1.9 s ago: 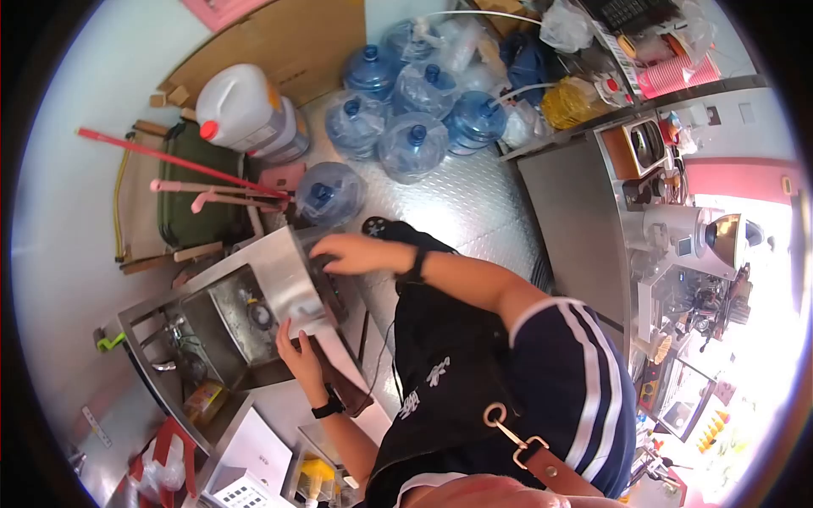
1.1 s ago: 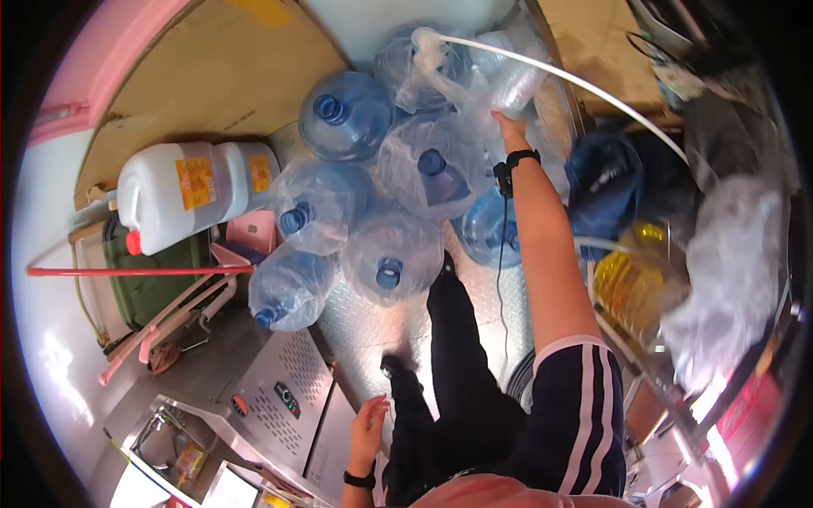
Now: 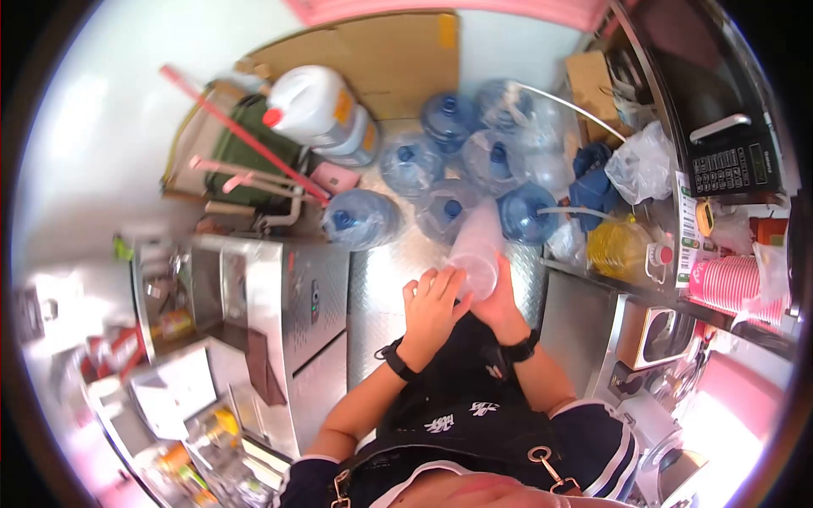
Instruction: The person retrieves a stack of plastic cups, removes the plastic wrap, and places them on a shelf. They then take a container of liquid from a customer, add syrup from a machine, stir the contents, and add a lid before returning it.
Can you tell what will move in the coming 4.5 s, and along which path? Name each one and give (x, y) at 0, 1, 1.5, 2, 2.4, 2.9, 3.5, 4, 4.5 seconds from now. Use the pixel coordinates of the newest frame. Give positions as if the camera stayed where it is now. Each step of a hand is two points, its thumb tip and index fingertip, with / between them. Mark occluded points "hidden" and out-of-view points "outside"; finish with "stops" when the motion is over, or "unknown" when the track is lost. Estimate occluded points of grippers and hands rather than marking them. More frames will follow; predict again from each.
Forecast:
stack of clear plastic cups: (478, 244) (332, 479) (323, 494) (284, 504) outside outside outside outside outside
clear plastic cup wrap: (478, 244) (326, 476) (316, 491) (278, 502) outside outside outside outside outside
left hand: (463, 290)/(459, 267) (321, 463)/(327, 462) (309, 489)/(304, 493) outside outside outside outside outside outside
right hand: (497, 253)/(472, 247) (330, 442)/(332, 442) (325, 470)/(303, 457) (342, 470)/(313, 445) (326, 491)/(312, 487) outside outside outside outside

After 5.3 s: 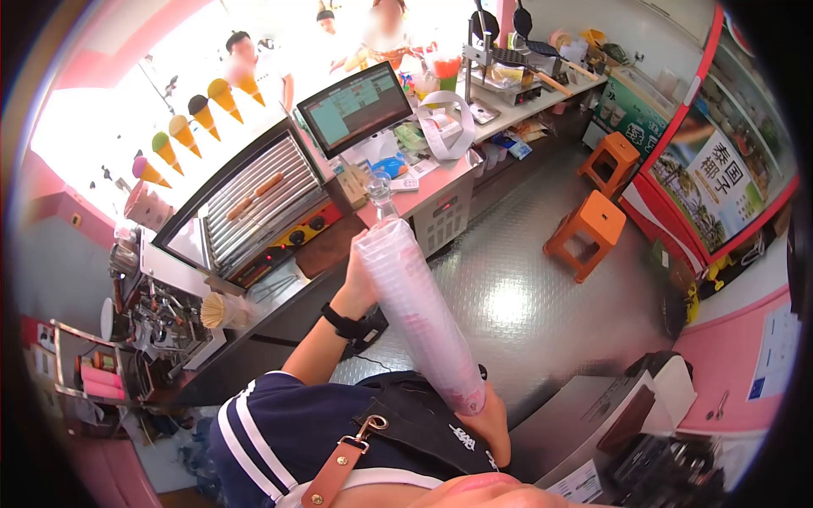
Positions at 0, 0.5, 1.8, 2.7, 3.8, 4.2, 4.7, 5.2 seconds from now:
stack of clear plastic cups: (422, 315) (407, 198) (405, 154) (397, 73) (404, 81) (433, 172) (543, 424) outside
clear plastic cup wrap: (422, 315) (407, 198) (405, 154) (397, 73) (404, 81) (433, 172) (543, 424) (547, 507)
clear tub of orange drink: (391, 61) (391, 61) (391, 61) (390, 48) (419, 35) (414, 49) (340, 214) (316, 463)
clear round lid: hidden (385, 44) (385, 44) (387, 36) (412, 23) (408, 35) (333, 207) (314, 475)
orange straw: hidden hidden (371, 40) hidden (401, 18) (385, 23) (301, 217) (325, 497)
orange straw: hidden hidden (386, 34) (390, 19) (416, 2) (408, 8) (305, 169) (276, 482)
left hand: (373, 228)/(394, 228) (327, 150)/(356, 136) (437, 158)/(409, 156) (424, 74)/(370, 71) (424, 73)/(375, 90) (466, 160)/(392, 195) (552, 383)/(536, 473) outside
right hand: (458, 413)/(475, 385) (485, 270)/(475, 242) (402, 58)/(399, 64) (395, 43)/(380, 48) (421, 32)/(406, 41) (419, 45)/(400, 54) (344, 214)/(337, 249) (317, 465)/(336, 477)

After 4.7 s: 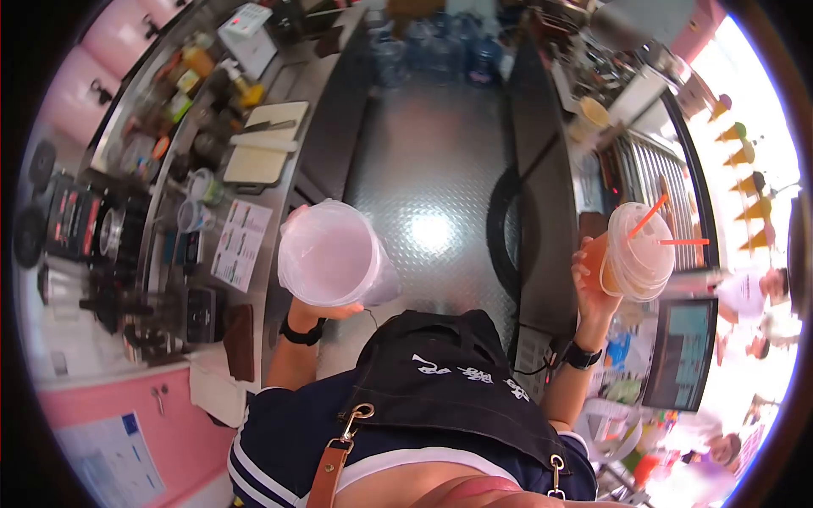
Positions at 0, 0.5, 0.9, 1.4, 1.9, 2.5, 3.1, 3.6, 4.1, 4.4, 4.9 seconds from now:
stack of clear plastic cups: (335, 257) (258, 195) (271, 102) (287, 80) (305, 66) (312, 74) (327, 60) (342, 31) outside outside outside
clear plastic cup wrap: (335, 257) (260, 195) (271, 102) (288, 79) (306, 66) (313, 73) (328, 60) (342, 31) outside outside outside
clear tub of orange drink: (630, 258) (438, 95) (358, 59) (308, 51) (309, 64) stops
clear round lid: (642, 250) (433, 86) (354, 52) (304, 46) (305, 60) stops
orange straw: (649, 216) (410, 78) (333, 52) (290, 45) (295, 60) (297, 61) (295, 55) (295, 55) (295, 55) hidden hidden
orange straw: (685, 241) (446, 51) (352, 27) (298, 32) (300, 48) (301, 51) (296, 48) (296, 48) (296, 48) hidden hidden
left hand: (360, 298)/(301, 212) (241, 200)/(271, 171) (286, 71)/(311, 85) (304, 42)/(301, 55) (306, 54)/(304, 62) (313, 64)/(308, 74) (314, 55)/(305, 82) (330, 45)/(345, 21) outside outside outside
right hand: (628, 260)/(604, 235) (437, 96)/(417, 102) (363, 56)/(349, 64) (316, 52)/(306, 61) (313, 69)/(308, 76) (311, 70)/(308, 70) (320, 54)/(319, 60) (411, 60)/(409, 61) (430, 71)/(423, 73) (423, 3)/(403, 12) outside

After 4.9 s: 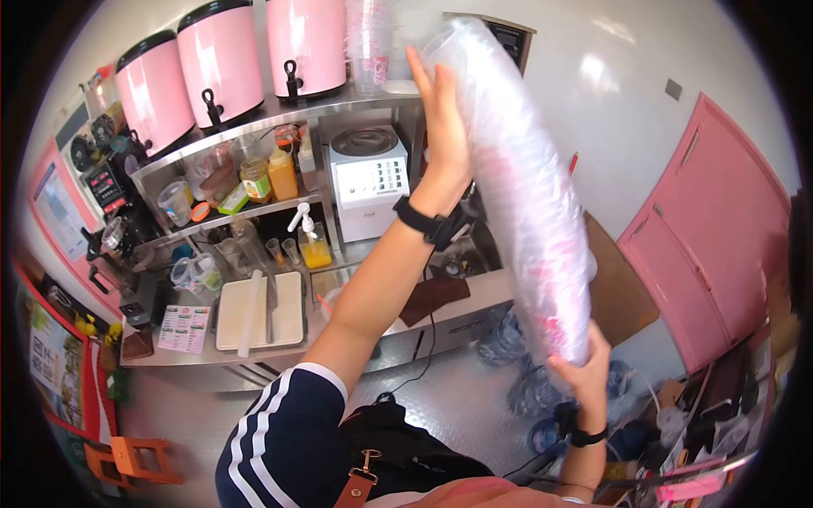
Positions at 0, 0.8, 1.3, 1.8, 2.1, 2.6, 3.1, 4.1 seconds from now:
stack of clear plastic cups: (523, 190) (517, 96) (518, 144) (524, 151) (515, 157) (545, 115) (594, 85) (522, 37)
clear plastic cup wrap: (523, 190) (513, 89) (514, 144) (524, 151) (515, 157) (544, 122) (590, 164) (584, 77)
left hand: (451, 66)/(443, 49) outside (504, 55)/(501, 57) (540, 60)/(538, 53) (519, 62)/(529, 72) (533, 49)/(533, 43) (552, 121)/(536, 100) (437, 55)/(426, 38)
right hand: (548, 359)/(565, 323) (538, 234)/(525, 211) (550, 280)/(542, 261) (542, 290)/(532, 270) (528, 289)/(521, 266) (537, 234)/(544, 216) (588, 170)/(596, 159) (588, 78)/(589, 69)

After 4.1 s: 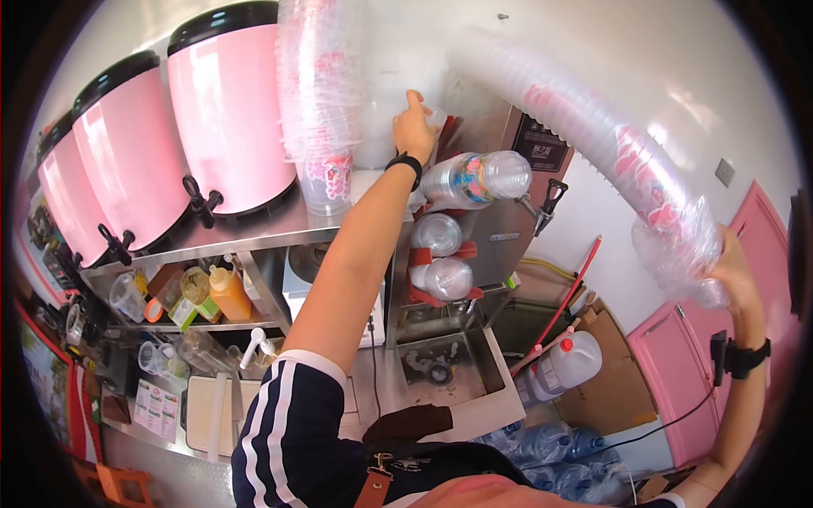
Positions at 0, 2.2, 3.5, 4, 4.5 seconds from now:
clear plastic cup wrap: (680, 251) (562, 397) hidden (115, 468) (75, 407)
left hand: (438, 129)/(422, 101) (606, 471)/(592, 393) unknown
right hand: (690, 273)/(685, 226) (594, 361)/(589, 338) (205, 506)/(207, 507) (116, 473)/(115, 466) (76, 407)/(76, 397)

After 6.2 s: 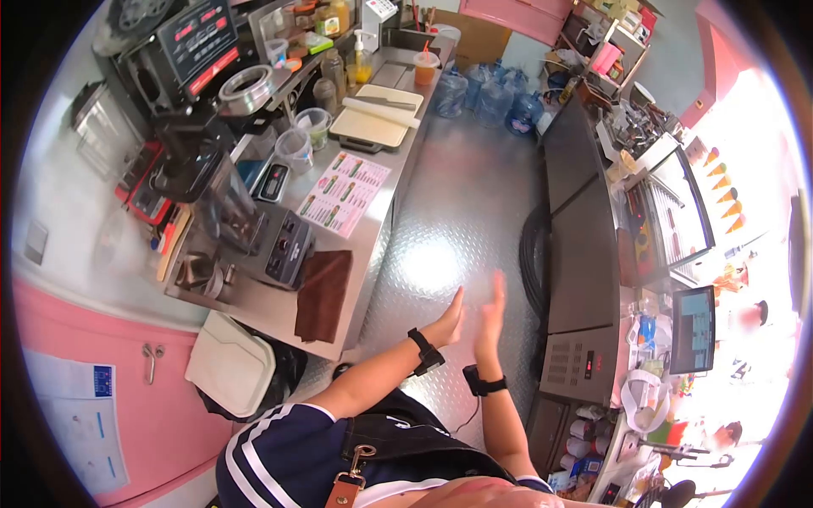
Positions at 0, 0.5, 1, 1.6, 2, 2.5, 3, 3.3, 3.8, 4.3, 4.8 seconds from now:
clear tub of orange drink: (426, 70) (426, 70) (426, 70) (425, 67) (425, 73) (432, 59) (469, 92) (488, 158) (388, 382) (282, 504) (219, 487)
clear round lid: (427, 60) (427, 60) (427, 60) (425, 60) (424, 65) (433, 48) (476, 76) (498, 143) (391, 398) outside (152, 486)
orange straw: hidden hidden (445, 47) (428, 48) (426, 51) (441, 31) (498, 52) (537, 119) (412, 444) outside outside
orange straw: (427, 48) (427, 48) (427, 48) (424, 49) (423, 54) (428, 37) (469, 52) (491, 110) (360, 380) outside (153, 487)
left hand: (465, 294)/(464, 289) (478, 181)/(477, 183) (473, 103)/(449, 101) (440, 74)/(414, 68) (436, 73)/(416, 73) (443, 59)/(422, 61) (485, 84)/(455, 90) (502, 151)/(467, 161) (420, 349)/(363, 401) (303, 504)/outside (233, 488)/(209, 495)
right hand: (501, 297)/(487, 285) (513, 183)/(506, 169) (500, 122)/(499, 111) (433, 53)/(424, 52) (425, 52)/(416, 60) (435, 29)/(415, 42) (480, 64)/(478, 80) (495, 113)/(517, 146) (394, 342)/(393, 424) outside (158, 483)/(141, 481)

